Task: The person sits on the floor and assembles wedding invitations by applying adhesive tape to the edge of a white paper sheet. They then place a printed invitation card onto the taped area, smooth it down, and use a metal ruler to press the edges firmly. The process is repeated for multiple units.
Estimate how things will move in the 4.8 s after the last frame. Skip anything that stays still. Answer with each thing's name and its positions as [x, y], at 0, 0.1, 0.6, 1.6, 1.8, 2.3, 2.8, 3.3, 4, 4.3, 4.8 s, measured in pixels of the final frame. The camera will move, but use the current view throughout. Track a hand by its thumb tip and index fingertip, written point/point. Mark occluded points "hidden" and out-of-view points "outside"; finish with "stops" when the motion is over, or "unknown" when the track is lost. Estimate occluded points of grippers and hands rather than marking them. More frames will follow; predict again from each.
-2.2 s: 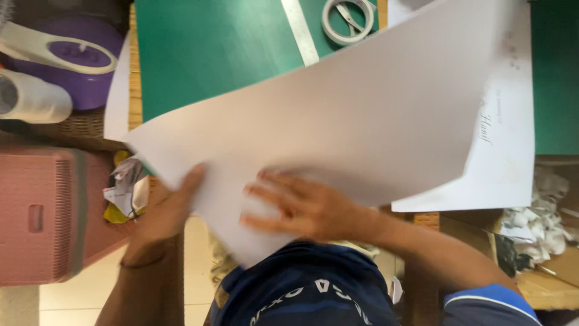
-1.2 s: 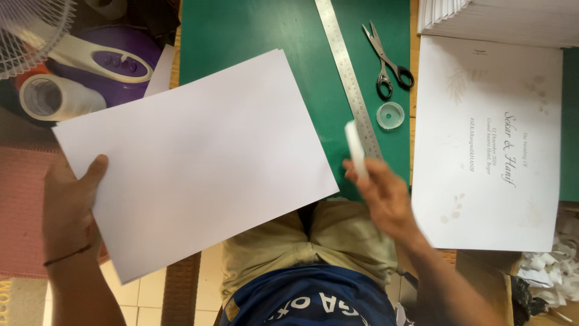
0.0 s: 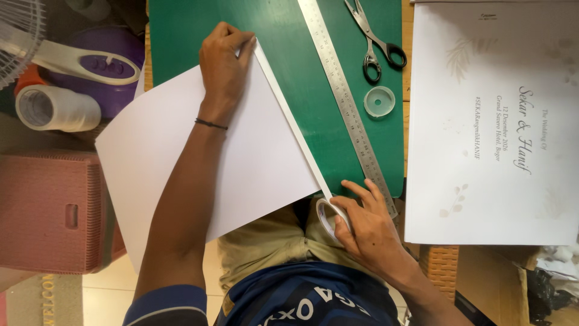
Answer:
printed white invitation sheet: [213, 158] [213, 158] [213, 158] [213, 158] [213, 158] [213, 158] [213, 158] [213, 158] [213, 158] [190, 163] [196, 156]
white adhesive tape roll: [333, 220] [334, 222] [337, 224] [334, 222] [331, 217] [343, 216] [332, 208] [328, 198] [325, 255] [324, 188] [331, 202]
black-handled scissors: [373, 41] [373, 41] [373, 41] [373, 41] [373, 41] [373, 41] [379, 48] [375, 161] [389, 46] [376, 50] [376, 50]
left hand: [255, 38]/[254, 38] [255, 38]/[254, 37] [255, 40]/[254, 40] [253, 24]/[246, 42] [263, 49]/[258, 41] [330, 201]/[335, 182] [328, 186]/[325, 181] [328, 174]/[319, 173] [330, 216]/[326, 205] [320, 167]/[312, 159] [284, 180]/[279, 134]
right hand: [337, 220]/[335, 201] [338, 219]/[335, 201] [341, 219]/[336, 204] [334, 215]/[329, 200] [332, 213]/[328, 196] [341, 216]/[339, 193] [392, 72]/[400, 38] [405, 162]/[382, 140] [395, 75]/[411, 50] [352, 140]/[352, 149] [331, 229]/[329, 216]

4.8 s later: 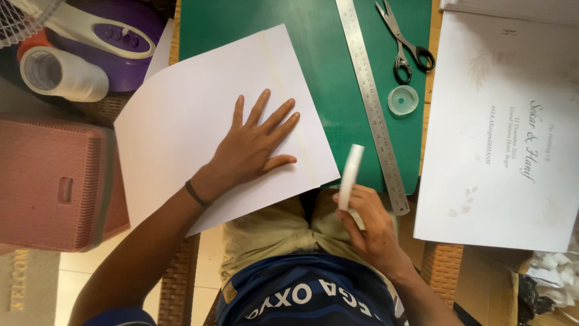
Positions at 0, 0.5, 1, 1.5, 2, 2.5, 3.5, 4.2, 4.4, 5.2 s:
white adhesive tape roll: [350, 177] [352, 185] [343, 213] [348, 210] [345, 208] [343, 199] [331, 192] [326, 165] [327, 167] [311, 171]
black-handled scissors: [404, 43] [404, 43] [404, 43] [404, 43] [404, 43] [404, 43] [404, 43] [376, 110] [370, 161] [406, 33]
left hand: [296, 162]/[295, 115] [297, 60]/[298, 63] [277, 32]/[275, 34] [281, 37]/[280, 36] [278, 29]/[271, 17] [281, 23]/[269, 32] [323, 175]/[333, 158] [321, 150]/[311, 154] [322, 150]/[310, 156] [309, 150]/[308, 150]
right hand: [340, 210]/[339, 197] [340, 217]/[348, 182] [338, 217]/[333, 204] [338, 214]/[334, 204] [337, 212]/[330, 204] [334, 209]/[330, 195] [398, 103]/[404, 92] [397, 129]/[380, 100] [393, 166]/[368, 144] [367, 75]/[372, 72]

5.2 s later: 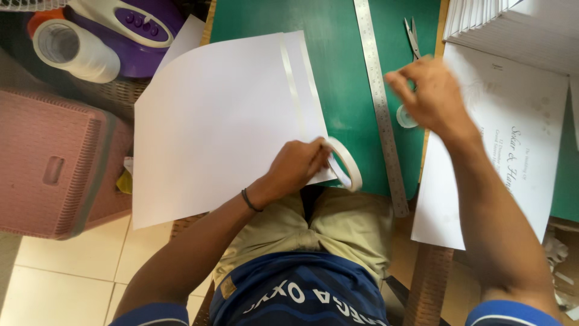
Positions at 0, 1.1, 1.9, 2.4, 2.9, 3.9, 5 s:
printed white invitation sheet: [219, 125] [222, 91] [246, 154] [341, 157] [375, 170] [327, 125] [301, 141]
printed white invitation sheet: [306, 91] [306, 91] [351, 76] hidden hidden hidden hidden
white adhesive tape roll: [341, 164] [415, 56] stops
left hand: [330, 151]/[327, 152] [138, 131]/[152, 121] [95, 250]/[112, 266] [229, 105]/[230, 78] [192, 153]/[195, 128] [72, 36]/[114, 103] [261, 25]/[258, 17]
right hand: [386, 89]/[388, 88] [399, 154]/[390, 134] [329, 173]/[323, 172] [457, 184]/[456, 166] outside outside/[566, 125] [288, 30]/[276, 23]

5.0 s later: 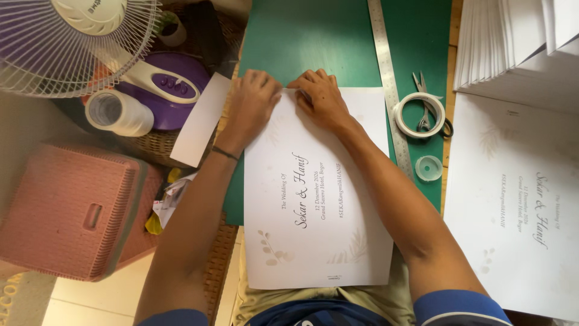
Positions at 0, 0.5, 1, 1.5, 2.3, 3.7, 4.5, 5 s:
left hand: [279, 94]/[276, 88] [281, 101]/[283, 89] [269, 117]/[256, 94] [269, 121]/[251, 99] [271, 122]/[252, 101] [275, 119]/[250, 98] [275, 105]/[272, 84] [271, 119]/[247, 91]
right hand: [302, 94]/[291, 89] [291, 102]/[293, 97] [353, 100]/[357, 99] [290, 119]/[283, 107] [250, 75]/[249, 67] [545, 204]/[550, 195] [284, 107]/[286, 98] [321, 122]/[352, 98]

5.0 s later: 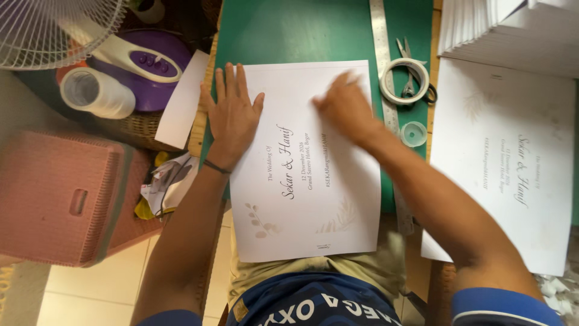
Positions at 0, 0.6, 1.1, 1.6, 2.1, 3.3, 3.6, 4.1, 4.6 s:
printed white invitation sheet: hidden [320, 36] [305, 162] [309, 161] [311, 159] [308, 160] [310, 156] stops
left hand: [262, 96]/[236, 67] [217, 83]/[233, 68] [244, 94]/[242, 78] [253, 86]/[231, 61] [277, 83]/[274, 71] [263, 105]/[239, 83] [265, 107]/[241, 83] [266, 105]/[241, 80] [266, 104]/[240, 78]
right hand: [313, 99]/[344, 74] [327, 80]/[317, 69] [364, 83]/[383, 51] [287, 60]/[286, 62] [282, 83]/[285, 74] [238, 57]/[236, 53] [246, 60]/[245, 55] [245, 57]/[247, 51] [298, 110]/[297, 102]

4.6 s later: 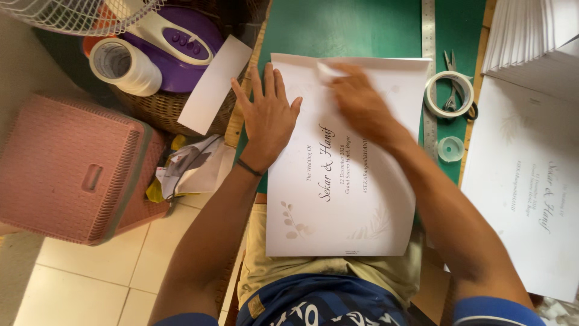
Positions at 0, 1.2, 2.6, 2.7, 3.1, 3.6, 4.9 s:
printed white invitation sheet: [342, 156] [337, 170] [341, 115] stops
long metal ruler: [430, 100] [430, 100] [372, 107] [362, 99] [354, 109] [356, 113] [362, 129]
left hand: [298, 99]/[275, 70] [293, 93]/[286, 65] [328, 217]/[325, 147] [339, 150]/[320, 88] [331, 60]/[318, 20] [333, 57]/[322, 18] [351, 70]/[330, 39]
right hand: [332, 109]/[332, 101] [300, 84]/[302, 75] [363, 239]/[369, 195] [352, 238]/[359, 196] [347, 220]/[358, 202] [349, 216]/[359, 190] [350, 209]/[361, 183]

